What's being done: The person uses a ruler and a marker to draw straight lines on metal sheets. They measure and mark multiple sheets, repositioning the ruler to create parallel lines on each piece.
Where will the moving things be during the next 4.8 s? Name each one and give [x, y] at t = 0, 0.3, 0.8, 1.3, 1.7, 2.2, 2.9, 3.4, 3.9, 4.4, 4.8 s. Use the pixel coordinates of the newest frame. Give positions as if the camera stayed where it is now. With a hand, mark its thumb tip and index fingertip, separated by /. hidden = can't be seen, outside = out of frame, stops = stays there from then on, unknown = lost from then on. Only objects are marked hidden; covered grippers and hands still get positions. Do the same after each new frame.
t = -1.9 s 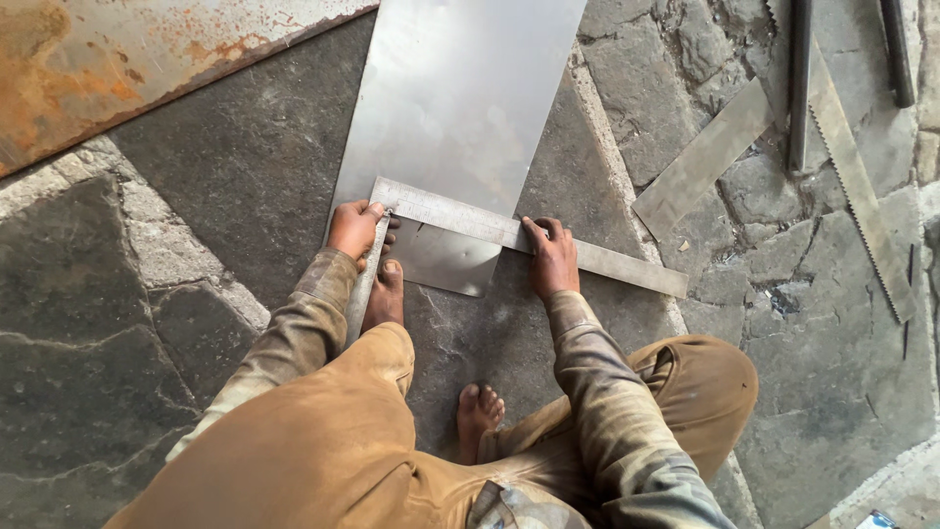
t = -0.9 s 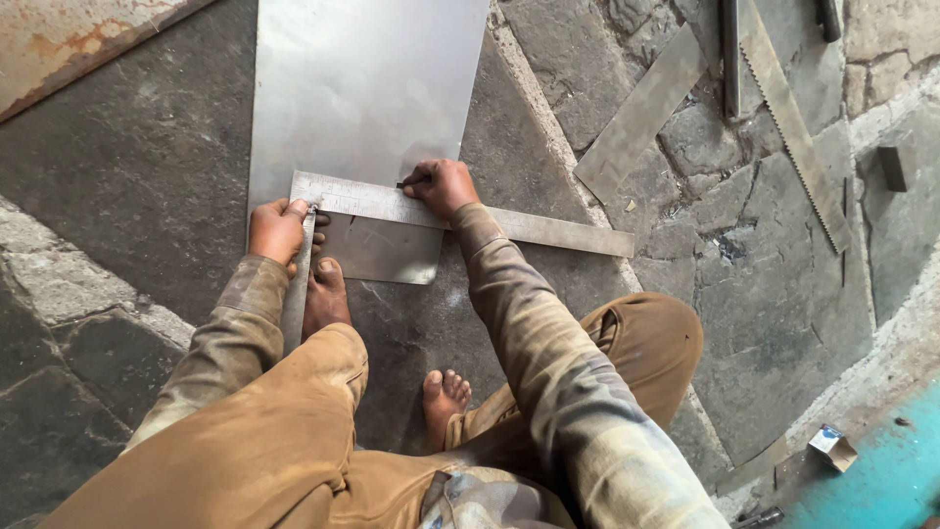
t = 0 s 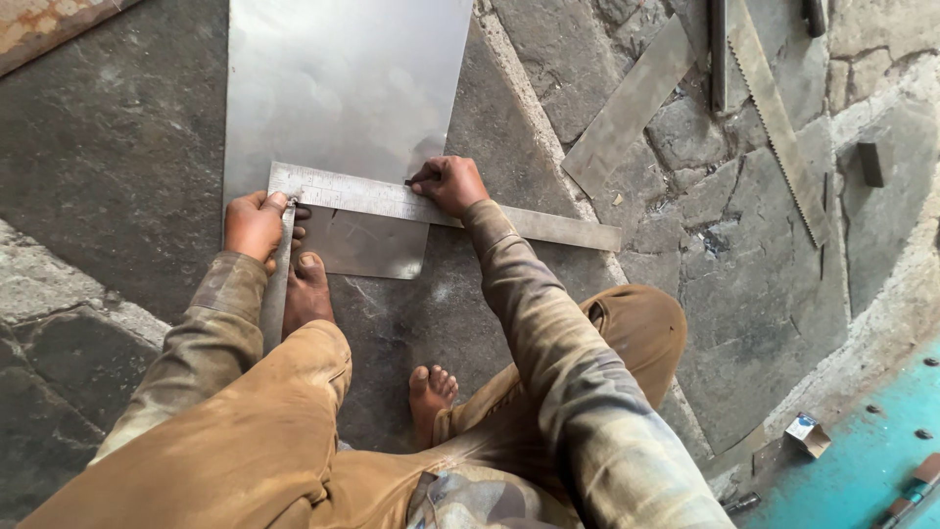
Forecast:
steel L-shaped square ruler: [404, 203] [403, 203] [406, 201] [402, 202] [409, 195] outside outside [381, 117] [372, 105] [385, 119] [381, 128]
shiny metal sheet: [344, 81] [344, 81] [344, 81] [344, 81] [344, 81] [356, 77] [366, 150] [391, 177] stops
small dark marker: [417, 178] [417, 178] [430, 177] [425, 180] [467, 171] hidden hidden hidden hidden [409, 179] hidden
left hand: [279, 193]/[294, 200] [278, 192]/[295, 199] [280, 193]/[295, 200] [277, 192]/[293, 199] [282, 177]/[293, 175] [296, 53]/[257, 45] [351, 222]/[358, 220] [237, 144]/[235, 123] [267, 305]/[269, 290] [263, 124]/[263, 80] [270, 90]/[256, 32]
right hand: [412, 187]/[412, 177] [412, 186]/[412, 178] [426, 182]/[427, 174] [425, 183]/[425, 177] [459, 198]/[469, 165] [598, 152]/[595, 125] [581, 94]/[587, 54] [432, 169]/[440, 121] [404, 146]/[400, 142] [384, 178]/[394, 155] [432, 200]/[445, 168]

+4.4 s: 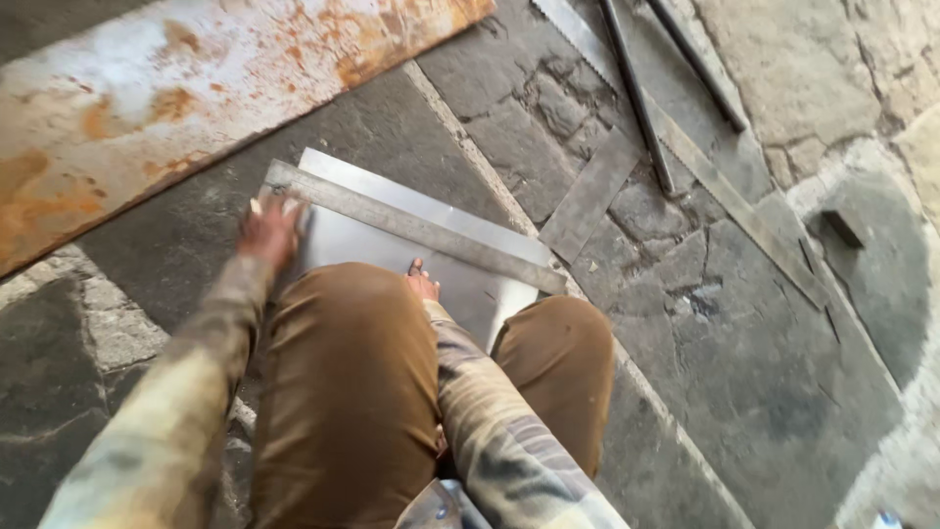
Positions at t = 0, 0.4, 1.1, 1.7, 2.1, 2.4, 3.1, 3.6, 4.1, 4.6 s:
steel L-shaped square ruler: [397, 222] [393, 228] [394, 235] [402, 239] [401, 238] [391, 238] [385, 240] [399, 240] [397, 235] [410, 245]
small dark marker: [417, 267] hidden hidden hidden hidden hidden hidden [504, 253] [404, 208] [313, 184]
left hand: [306, 229]/[309, 200] [313, 206]/[307, 170] [296, 216]/[285, 185] [300, 216]/[295, 183] [300, 211]/[297, 183] [291, 212]/[286, 189] [286, 216]/[279, 191] [299, 215]/[290, 182] [309, 212]/[303, 182] [302, 215]/[282, 173]
right hand: [396, 267]/[405, 250] [437, 283]/[447, 258] [500, 290]/[506, 265] [505, 289]/[513, 265] [507, 283]/[512, 264] [505, 289]/[510, 265] [496, 293]/[506, 267] [500, 260]/[500, 237] [404, 216]/[394, 206] [322, 184]/[303, 179]

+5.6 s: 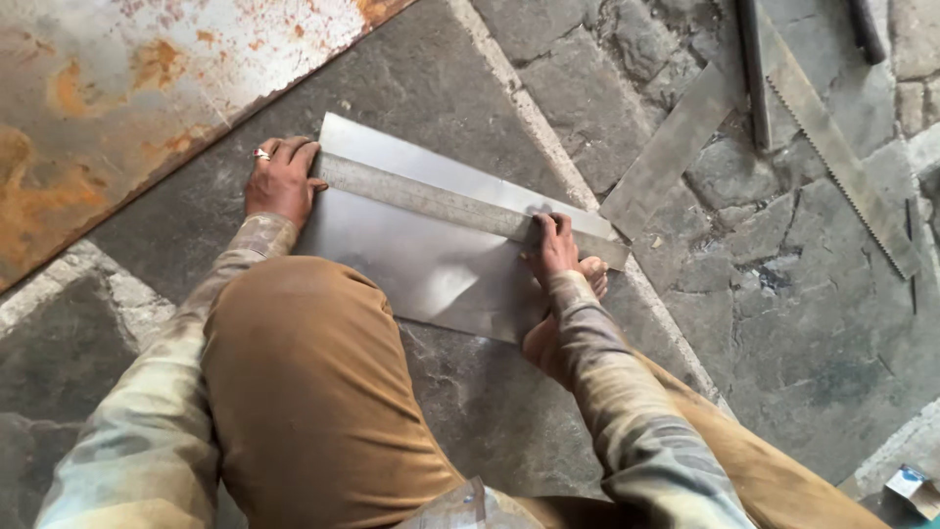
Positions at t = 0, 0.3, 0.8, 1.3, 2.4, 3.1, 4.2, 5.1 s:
steel L-shaped square ruler: [433, 201] [436, 205] [423, 206] [421, 208] [436, 206] [418, 210] [474, 229] [422, 203]
left hand: [322, 185]/[315, 145] [325, 179]/[317, 143] [315, 183]/[304, 156] [307, 188]/[297, 157] [328, 174]/[321, 140] [306, 185]/[300, 164] [314, 170]/[284, 84] [313, 186]/[303, 149]
right hand: [528, 243]/[538, 212] [538, 254]/[546, 221] [551, 267]/[561, 229] [545, 270]/[554, 237] [561, 260]/[570, 236] [550, 269]/[562, 236] [330, 155]/[320, 149] [559, 260]/[565, 230]

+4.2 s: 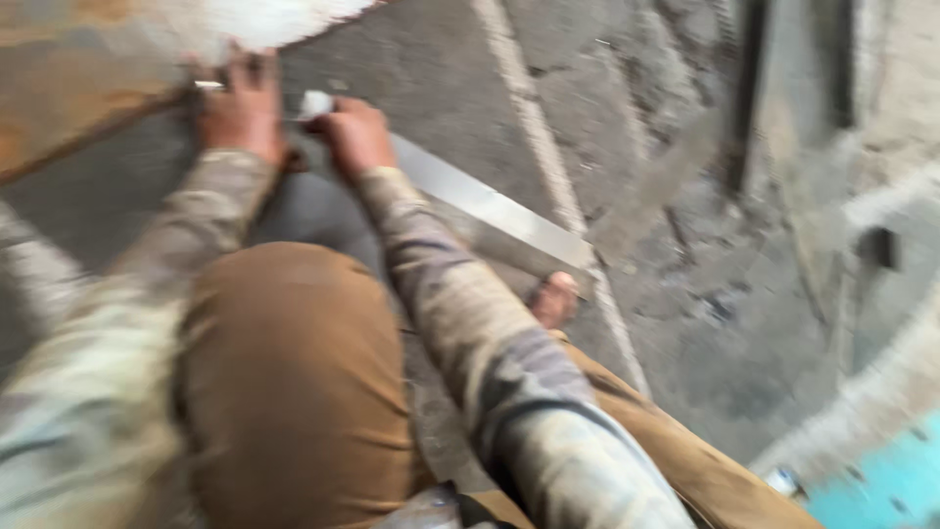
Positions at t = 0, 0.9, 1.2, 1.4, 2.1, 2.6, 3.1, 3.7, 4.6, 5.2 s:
steel L-shaped square ruler: [455, 228] [404, 190] [392, 202] [384, 210] [400, 214] [406, 216] [390, 218] [384, 216] [407, 219] [428, 241]
small dark marker: hidden hidden hidden hidden hidden hidden hidden hidden [422, 197] [294, 150]
left hand: [290, 137]/[267, 37] [287, 156]/[281, 115] [277, 167]/[270, 133] [279, 172]/[267, 136] [286, 176]/[287, 136] [289, 177]/[293, 140] [269, 164]/[279, 146] [272, 176]/[274, 139] [296, 177]/[295, 142] [274, 172]/[247, 121]
right hand: [312, 128]/[302, 119] [531, 264]/[542, 237] [527, 283]/[535, 252] [517, 289]/[528, 257] [522, 285]/[534, 257] [524, 289]/[535, 264] [518, 294]/[531, 264] [514, 292]/[529, 261] [432, 205]/[418, 189] [316, 160]/[306, 153]

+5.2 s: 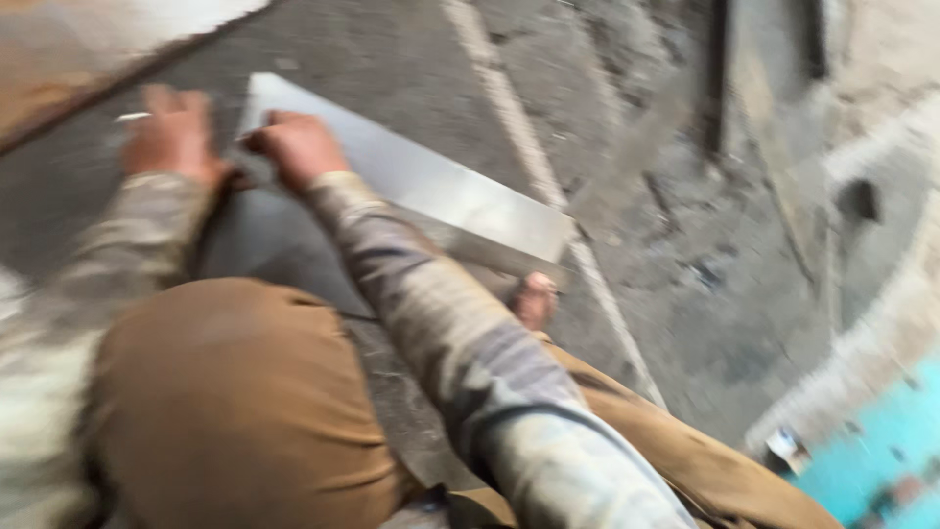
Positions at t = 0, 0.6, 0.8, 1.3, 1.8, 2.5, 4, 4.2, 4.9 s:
steel L-shaped square ruler: [404, 228] [365, 202] [358, 192] [410, 196] [411, 200] [383, 204] [364, 203] stops
small dark marker: [250, 140] [550, 223] [482, 216] [505, 217] [505, 220] [500, 202] [467, 216] [464, 214] [473, 217]
left hand: [233, 167]/[197, 114] [224, 181]/[173, 149] [218, 168]/[195, 147] [274, 152]/[282, 161] [271, 157]/[279, 167] [241, 168]/[251, 179] [224, 171]/[230, 180] stops
right hand: [274, 149]/[263, 142] [549, 236]/[537, 228] [483, 251]/[475, 216] [501, 249]/[489, 213] [502, 248]/[491, 215] [494, 210]/[490, 194] [465, 225]/[467, 214] [472, 211]/[471, 207] [472, 225]/[472, 217]

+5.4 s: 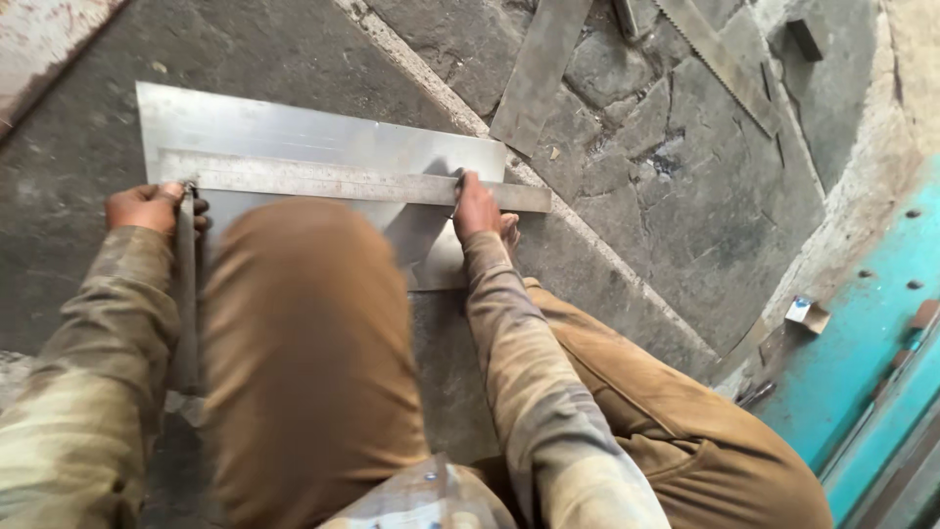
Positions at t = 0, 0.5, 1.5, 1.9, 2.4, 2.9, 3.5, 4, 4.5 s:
steel L-shaped square ruler: [323, 181] [276, 276] [303, 260] [335, 259] [341, 255] [339, 256] [330, 267] stops
small dark marker: [460, 181] hidden hidden [451, 247] [452, 243] [454, 244] [415, 241] [381, 238] [383, 245]
left hand: [175, 179]/[185, 187] [162, 299]/[109, 289] [157, 294]/[103, 278] [190, 267]/[184, 259] [179, 263]/[194, 263] [179, 267]/[191, 264] [259, 284]/[274, 253] stops
right hand: [462, 183]/[467, 170] [422, 282]/[415, 262] [424, 259]/[424, 236] [455, 269]/[433, 244] [459, 270]/[440, 243] [457, 270]/[439, 245] [450, 273]/[430, 249] [382, 245]/[381, 234] [382, 252]/[381, 244]

